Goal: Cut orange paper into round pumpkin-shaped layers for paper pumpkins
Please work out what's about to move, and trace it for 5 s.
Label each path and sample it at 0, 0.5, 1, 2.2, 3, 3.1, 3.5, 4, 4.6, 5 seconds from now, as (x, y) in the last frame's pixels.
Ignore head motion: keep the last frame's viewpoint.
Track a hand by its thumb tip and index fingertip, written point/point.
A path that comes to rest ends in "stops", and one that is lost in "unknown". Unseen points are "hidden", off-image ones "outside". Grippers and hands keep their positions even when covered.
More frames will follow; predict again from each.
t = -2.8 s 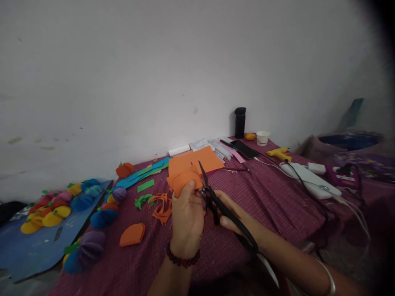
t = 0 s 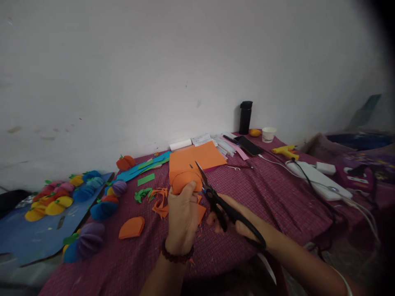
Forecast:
black-handled scissors: (219, 203) (221, 205) (220, 204) (220, 204) (225, 205) (226, 205) (232, 207) (232, 209) (236, 210) (239, 211)
rounded layered orange paper piece: (186, 181) hidden hidden (190, 187) (192, 186) (193, 186) (195, 186) (202, 191) (203, 193) (204, 196)
right hand: (232, 225)/(209, 198) (227, 225)/(210, 194) (231, 224)/(211, 198) (228, 223)/(212, 198) (234, 221)/(217, 200) (235, 222)/(219, 200) (241, 221)/(222, 202) (243, 225)/(221, 204) (245, 224)/(224, 207) (248, 226)/(227, 207)

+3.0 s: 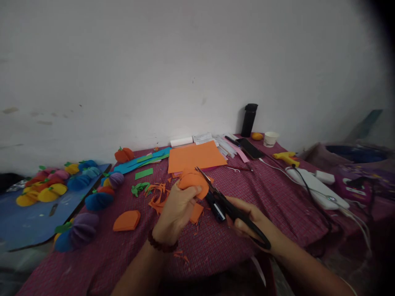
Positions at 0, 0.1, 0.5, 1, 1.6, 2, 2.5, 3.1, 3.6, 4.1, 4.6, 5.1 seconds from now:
black-handled scissors: (226, 206) (227, 206) (232, 208) (233, 210) (237, 212) (239, 212) (240, 214) (242, 215) (247, 204) (247, 195) (252, 199) (252, 199)
rounded layered orange paper piece: (193, 183) (194, 184) (196, 184) (203, 190) (204, 192) (205, 195) (204, 199) (204, 202) (202, 201) (203, 203) (198, 190) (193, 193)
left hand: (203, 188)/(196, 186) (204, 188)/(197, 187) (207, 189)/(201, 186) (213, 198)/(208, 195) (215, 200)/(208, 198) (214, 204)/(208, 201) (213, 207)/(209, 203) (211, 213)/(209, 207) (209, 211)/(207, 207) (207, 210)/(209, 206) (204, 199)/(201, 192) (197, 189)/(197, 187)
right hand: (234, 223)/(217, 199) (235, 224)/(219, 200) (242, 223)/(221, 203) (243, 227)/(221, 204) (245, 226)/(223, 208) (248, 228)/(226, 208) (249, 233)/(229, 210) (250, 237)/(230, 212) (249, 216)/(235, 197) (243, 200)/(238, 195) (200, 199)/(202, 198) (210, 197)/(210, 197)

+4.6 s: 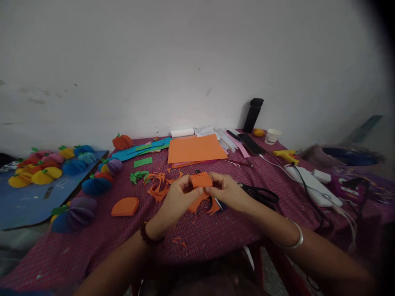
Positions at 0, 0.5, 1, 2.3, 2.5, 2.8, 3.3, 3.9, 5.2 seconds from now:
black-handled scissors: (254, 192) (254, 192) (250, 191) (214, 196) (214, 194) (211, 196) (211, 196) (214, 196) (216, 200)
rounded layered orange paper piece: (201, 180) (195, 182) (180, 172) (183, 178) (183, 179) (189, 182) (190, 182) (192, 182) (188, 183)
left hand: (207, 190)/(203, 183) (200, 179)/(200, 178) (185, 168)/(185, 166) (190, 176)/(187, 173) (190, 177)/(188, 174) (195, 179)/(195, 178) (197, 179)/(195, 178) (199, 179)/(196, 179) (199, 184)/(194, 183)
right hand: (202, 189)/(204, 188) (212, 188)/(211, 188) (258, 200)/(252, 190) (216, 213)/(204, 188) (215, 208)/(204, 188) (210, 210)/(200, 189) (213, 209)/(202, 197) (217, 211)/(203, 191) (221, 214)/(211, 210)

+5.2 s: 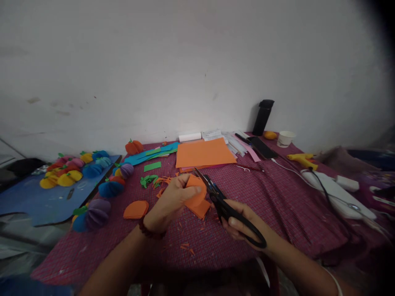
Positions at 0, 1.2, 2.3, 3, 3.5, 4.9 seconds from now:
black-handled scissors: (223, 207) (238, 210) (235, 212) (235, 213) (242, 214) (239, 216)
rounded layered orange paper piece: (196, 189) (198, 193) (200, 198) (200, 199) (200, 202) (199, 207)
left hand: (206, 190)/(201, 189) (207, 201)/(209, 197) (208, 199)/(203, 198) (209, 201)/(204, 199) (208, 206)/(204, 207) (206, 210)/(205, 207)
right hand: (229, 222)/(219, 217) (238, 232)/(225, 202) (251, 228)/(238, 228) (248, 230)/(227, 221) (248, 237)/(229, 206) (249, 235)/(228, 216)

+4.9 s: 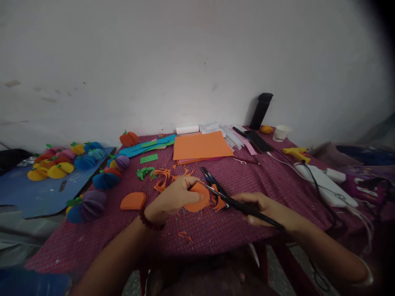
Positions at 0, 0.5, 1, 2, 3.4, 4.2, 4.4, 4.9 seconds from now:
black-handled scissors: (237, 205) (236, 204) (233, 205) (234, 204) (259, 185) (259, 185) (259, 185) (250, 179)
rounded layered orange paper piece: (197, 197) (196, 197) (196, 197) (197, 197) (182, 186) (189, 187) (188, 188) (178, 187)
left hand: (205, 200)/(204, 197) (203, 199)/(201, 196) (203, 199)/(203, 197) (206, 198)/(204, 198) (179, 188)/(187, 191) (195, 187)/(193, 187) (194, 187)/(193, 186) (184, 182)/(181, 182)
right hand: (246, 223)/(225, 205) (249, 223)/(228, 206) (247, 223)/(228, 211) (240, 217)/(228, 205) (201, 177)/(195, 175) (194, 188)/(200, 188) (195, 189)/(199, 190) (243, 182)/(240, 178)

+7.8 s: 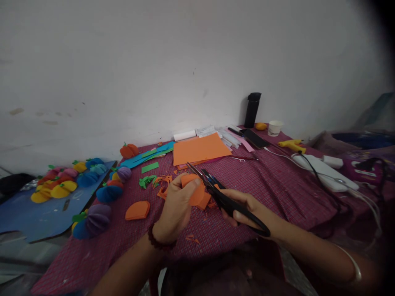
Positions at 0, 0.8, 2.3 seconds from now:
black-handled scissors: (222, 200) (248, 176) (264, 178)
rounded layered orange paper piece: (194, 188) (194, 199) (190, 185)
left hand: (201, 179)/(196, 182) (203, 190)/(203, 195) (182, 168)/(199, 175)
right hand: (231, 218)/(213, 198) (249, 185)/(241, 171) (192, 199)/(183, 177)

